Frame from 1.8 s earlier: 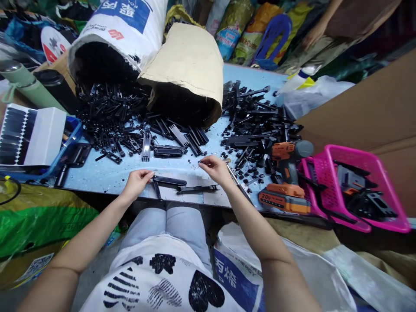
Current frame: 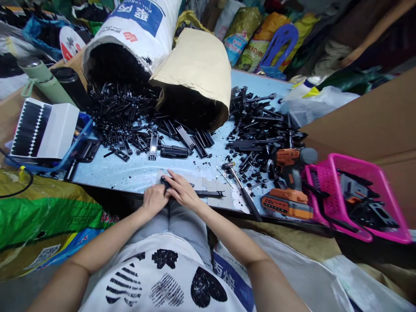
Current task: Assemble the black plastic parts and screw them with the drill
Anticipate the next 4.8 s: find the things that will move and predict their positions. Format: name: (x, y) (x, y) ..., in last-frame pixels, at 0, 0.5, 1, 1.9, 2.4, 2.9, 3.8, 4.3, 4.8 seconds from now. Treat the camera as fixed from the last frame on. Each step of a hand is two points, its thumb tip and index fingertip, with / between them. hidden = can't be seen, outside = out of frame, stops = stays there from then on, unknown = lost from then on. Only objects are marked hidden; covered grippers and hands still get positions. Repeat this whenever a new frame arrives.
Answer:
black plastic folding assembly: (182, 187) (187, 190) (198, 249) (175, 162) stops
black plastic channel piece: hidden hidden hidden (200, 146) (182, 178) (188, 181) (194, 175) (196, 180) (196, 175)
short black plastic link: hidden hidden hidden hidden (156, 147) (163, 154) (177, 169) hidden hidden
left hand: (168, 188)/(164, 190) (185, 184)/(180, 186) (178, 227)/(181, 230) (146, 135)/(148, 133) (158, 149)/(154, 144) unknown
right hand: (171, 190)/(167, 176) (198, 196)/(205, 195) (221, 239)/(210, 236) (203, 154)/(202, 148) (184, 182)/(185, 174) (184, 169)/(179, 159) (177, 178)/(175, 162) (254, 141)/(256, 138) (277, 134)/(281, 135)

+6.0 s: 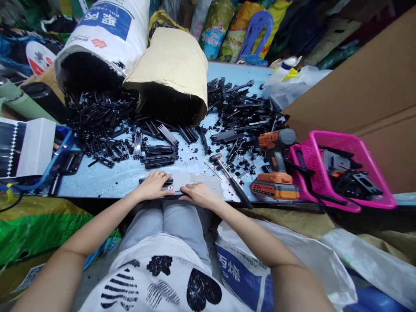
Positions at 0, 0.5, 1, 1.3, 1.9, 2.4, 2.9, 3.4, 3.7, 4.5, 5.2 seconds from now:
black plastic channel piece: (161, 181) (163, 180) (170, 176) (170, 176) (170, 176) (170, 176) (159, 182) (164, 181) (164, 182) (171, 217) (158, 164)
long black plastic arm: (178, 192) (179, 185) (183, 185) (186, 186) (195, 186) (195, 186) (177, 190) (185, 188) (183, 187) (177, 228) hidden
left hand: (174, 192)/(173, 176) (173, 193)/(169, 180) (196, 156)/(198, 154) (203, 148)/(208, 145) (212, 148)/(212, 148) (149, 169)/(147, 165) (150, 177)/(151, 171) (174, 197)/(175, 181) (176, 194)/(177, 181) (168, 237)/(182, 199) (129, 154)/(122, 154)
right hand: (182, 198)/(186, 192) (180, 191)/(185, 187) (188, 190)/(191, 186) (189, 191)/(191, 185) (222, 147)/(223, 145) (185, 177)/(184, 176) (179, 182)/(178, 180) (182, 194)/(179, 182) (184, 193)/(180, 182) (180, 185)/(172, 173) (172, 144)/(172, 138)

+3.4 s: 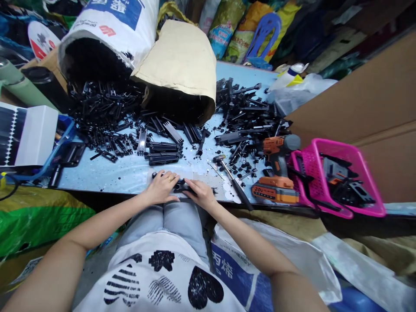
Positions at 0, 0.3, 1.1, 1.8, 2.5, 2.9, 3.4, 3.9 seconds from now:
black plastic channel piece: (170, 179) (170, 180) (181, 217) (162, 162) stops
long black plastic arm: (192, 188) (189, 187) (198, 231) hidden hidden hidden hidden hidden
black plastic channel piece: hidden hidden hidden (180, 142) (179, 179) (179, 180) (177, 178) (172, 176)
left hand: (177, 195)/(179, 180) (180, 193)/(180, 179) (176, 237)/(189, 199) (133, 150)/(125, 149) (162, 176)/(167, 169) (164, 177)/(167, 167) (166, 177)/(169, 167) (165, 175)/(168, 163)
right hand: (185, 193)/(182, 180) (187, 192)/(183, 181) (188, 185)/(180, 172) (179, 143)/(178, 136) (181, 171)/(186, 162) (183, 173)/(178, 162) (176, 174)/(171, 162) (169, 180)/(168, 163)

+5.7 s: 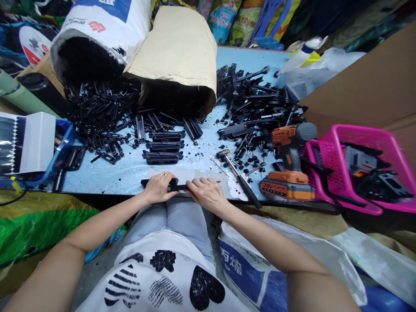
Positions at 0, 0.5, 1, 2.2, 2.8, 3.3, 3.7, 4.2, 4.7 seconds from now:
black plastic channel piece: (166, 183) (168, 181) (168, 181) (165, 181) (165, 183) (167, 183) (165, 184) (169, 205) (179, 194)
long black plastic arm: (184, 187) (188, 188) (196, 186) (193, 185) (193, 191) (193, 191) (193, 196) (189, 209) (186, 197)
left hand: (178, 192)/(175, 180) (167, 166)/(166, 158) (141, 155)/(141, 154) (152, 174)/(151, 173) (150, 184)/(150, 185) (159, 189)/(155, 192) (161, 190)/(158, 185) (170, 199)/(165, 199) (181, 213)/(181, 184)
right hand: (187, 189)/(190, 186) (190, 190)/(192, 184) (214, 124)/(215, 123) (185, 185)/(178, 178) (151, 192)/(145, 178) (154, 186)/(147, 177) (169, 197)/(170, 178) (194, 212)/(202, 206) (180, 161)/(179, 147)

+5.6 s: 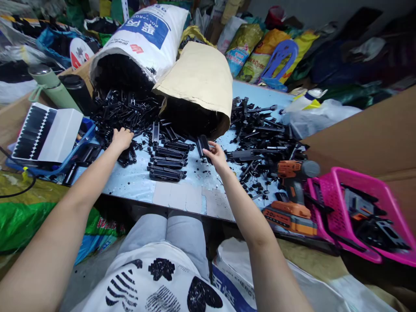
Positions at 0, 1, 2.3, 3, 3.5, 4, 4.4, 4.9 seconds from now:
black plastic channel piece: (204, 147) (191, 199) (200, 195) (192, 192) (184, 189) (188, 188) (186, 190) (178, 190)
short black plastic link: hidden (180, 183) (183, 192) (183, 187) (169, 192) (173, 201) hidden hidden
long black plastic arm: hidden hidden hidden hidden hidden hidden (215, 148) (193, 202)
left hand: (130, 137)/(132, 139) (179, 190)/(184, 178) (185, 196)/(186, 189) (182, 193)/(189, 180) (169, 186)/(167, 176) (173, 194)/(180, 183) (179, 191)/(189, 187) (192, 201)/(193, 189)
right hand: (204, 149)/(208, 143) (189, 190)/(186, 178) (195, 200)/(195, 182) (188, 201)/(190, 179) (204, 167)/(201, 157) (245, 134)/(243, 141) (224, 151)/(221, 148) (198, 207)/(200, 204)

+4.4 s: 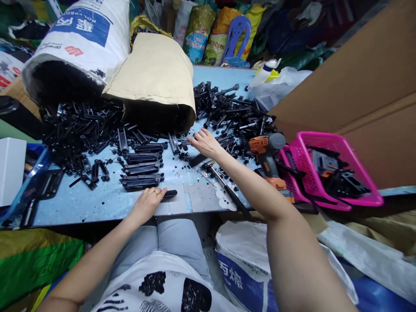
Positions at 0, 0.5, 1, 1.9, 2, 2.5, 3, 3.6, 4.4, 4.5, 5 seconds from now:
black plastic channel piece: (164, 194) (155, 196) (154, 200) (165, 197) (165, 197) (165, 197) (165, 197) (164, 198) (165, 198) (163, 197) (167, 203)
long black plastic arm: (186, 142) (177, 203) (174, 201) (193, 202) (193, 202) (193, 202) (193, 202) (188, 205) (193, 209) (193, 209) (185, 211)
left hand: (157, 197)/(167, 190) (171, 205)/(170, 191) (170, 209)/(166, 197) (186, 150)/(188, 151) (187, 151)/(190, 153) (176, 156)/(174, 153) (143, 197)/(145, 190) (146, 200)/(150, 194) (152, 212)/(153, 213) (154, 212)/(153, 212) (168, 204)/(163, 203)
right hand: (193, 144)/(190, 141) (179, 209)/(182, 204) (179, 204)/(180, 202) (215, 179)/(213, 173) (226, 168)/(225, 163) (201, 145)/(201, 146) (178, 181)/(180, 182) (178, 201)/(174, 197) (147, 208)/(143, 197) (152, 213)/(146, 200) (186, 214)/(199, 208)

